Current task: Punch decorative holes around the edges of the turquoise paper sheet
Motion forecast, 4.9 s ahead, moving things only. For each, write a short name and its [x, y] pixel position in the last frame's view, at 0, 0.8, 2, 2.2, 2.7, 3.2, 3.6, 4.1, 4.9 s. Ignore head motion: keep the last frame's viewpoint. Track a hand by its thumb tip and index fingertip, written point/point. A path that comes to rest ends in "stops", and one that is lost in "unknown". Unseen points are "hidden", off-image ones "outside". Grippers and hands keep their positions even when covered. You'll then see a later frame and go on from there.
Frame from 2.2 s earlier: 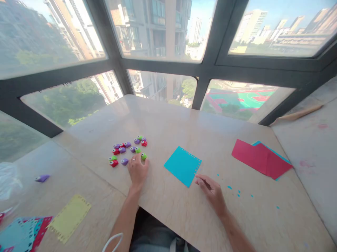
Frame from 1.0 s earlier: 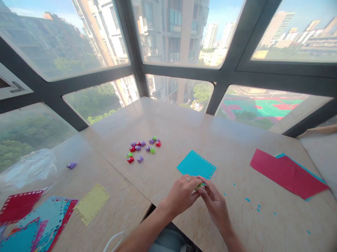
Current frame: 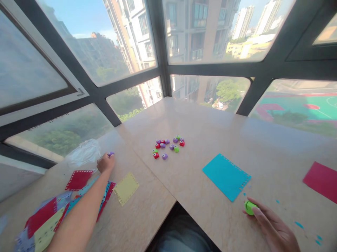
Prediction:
turquoise paper sheet: [227, 177] [227, 177] [227, 177] [227, 177] [227, 177] [227, 177] [226, 170] [227, 170] [244, 182]
green craft punch: [251, 208] [252, 208] [307, 232] [319, 240] [302, 232] [285, 225] [267, 218] [269, 215] [261, 209]
purple craft punch: [111, 155] [140, 143] [144, 142] stops
left hand: [113, 155]/[111, 155] [142, 144]/[140, 142] [236, 199]/[238, 183] [237, 197]/[237, 182] [230, 197]/[237, 181] [232, 193]/[236, 184] [229, 194]/[237, 183] [223, 183]/[233, 181] [235, 192]/[252, 196]
right hand: [255, 210]/[249, 201] [255, 211]/[250, 201] [326, 248]/[297, 219] outside/[310, 228] [318, 240]/[293, 217] [301, 236]/[278, 212] [271, 225]/[259, 208] [273, 220]/[261, 206] [266, 205]/[254, 201]

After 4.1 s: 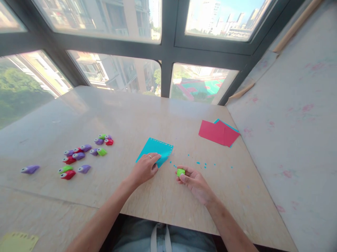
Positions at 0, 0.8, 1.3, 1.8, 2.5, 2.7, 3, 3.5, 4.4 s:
turquoise paper sheet: [155, 152] [163, 157] [166, 154] [170, 149] [164, 153] [164, 154] [163, 153] [161, 154] [147, 161]
green craft punch: [181, 173] [176, 172] [179, 164] [179, 162] [181, 161] [182, 161] [181, 162] [181, 161] [176, 176]
left hand: [155, 165]/[162, 158] [161, 169]/[170, 166] [159, 171]/[162, 168] [168, 159]/[169, 158] [168, 157]/[166, 161] [169, 158]/[166, 168] [169, 159]/[166, 168] [169, 159]/[166, 170] [152, 164]/[149, 169]
right hand: [181, 176]/[178, 168] [177, 167]/[173, 167] [179, 161]/[177, 161] [179, 164]/[175, 159] [184, 161]/[177, 156] [185, 161]/[178, 156] [184, 162]/[177, 155] [183, 159]/[178, 156] [177, 173]/[171, 176]

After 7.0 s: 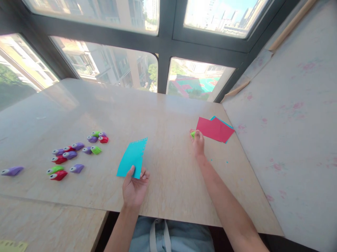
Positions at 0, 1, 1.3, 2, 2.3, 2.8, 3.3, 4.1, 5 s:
turquoise paper sheet: [132, 158] [146, 158] [161, 156] [166, 155] [168, 158] [168, 156] stops
green craft punch: [193, 134] [213, 147] [196, 156] [186, 159] [187, 159] [186, 157] stops
left hand: [136, 166]/[133, 172] [153, 164]/[147, 162] [171, 161]/[165, 159] [176, 158]/[175, 164] [181, 164]/[179, 177] [180, 166]/[181, 177] [182, 166]/[181, 179] [181, 172]/[180, 158] [181, 173]/[182, 161]
right hand: [197, 130]/[192, 132] [218, 144]/[209, 146] [198, 154]/[192, 155] [184, 161]/[182, 156] [187, 161]/[184, 157] [187, 160]/[185, 156] [187, 159]/[185, 156] [189, 162]/[184, 155] [188, 163]/[183, 155]

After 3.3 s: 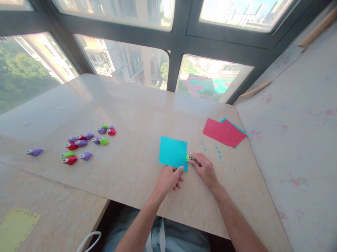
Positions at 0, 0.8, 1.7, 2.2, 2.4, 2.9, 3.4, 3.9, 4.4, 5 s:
left hand: [184, 166]/[182, 179] [183, 172]/[183, 158] [183, 174]/[185, 161] [183, 175]/[187, 165] [185, 176]/[188, 165] [186, 177]/[189, 166] [186, 180]/[189, 166] stops

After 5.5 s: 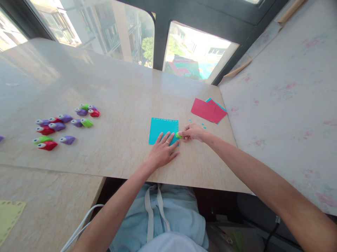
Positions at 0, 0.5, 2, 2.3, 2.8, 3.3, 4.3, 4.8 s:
green craft punch: [179, 135] [179, 135] [181, 133] [186, 131] [207, 129] [224, 134] hidden hidden
left hand: [179, 153]/[180, 142] [178, 152]/[179, 141] [169, 146]/[168, 137] [169, 146]/[168, 138] [168, 145]/[168, 137] [168, 145]/[168, 137] [63, 135]/[61, 128] [66, 143]/[59, 137]
right hand: [177, 135]/[185, 135] [175, 136]/[184, 135] [181, 136]/[181, 132] [186, 134]/[186, 132] [206, 131]/[207, 130] [222, 136]/[224, 135] unknown

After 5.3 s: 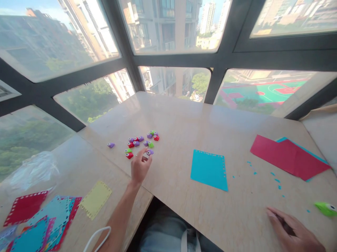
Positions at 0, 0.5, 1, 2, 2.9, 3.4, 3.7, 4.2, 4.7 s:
purple craft punch: [150, 153] [193, 163] [229, 186] [242, 184] [235, 180] [232, 181] [239, 182] [239, 181] [234, 177]
left hand: [150, 155]/[148, 149] [193, 167]/[194, 158] [229, 189]/[232, 179] [225, 184]/[223, 177] [219, 182]/[225, 177] [219, 186]/[225, 179] [219, 186]/[225, 180] stops

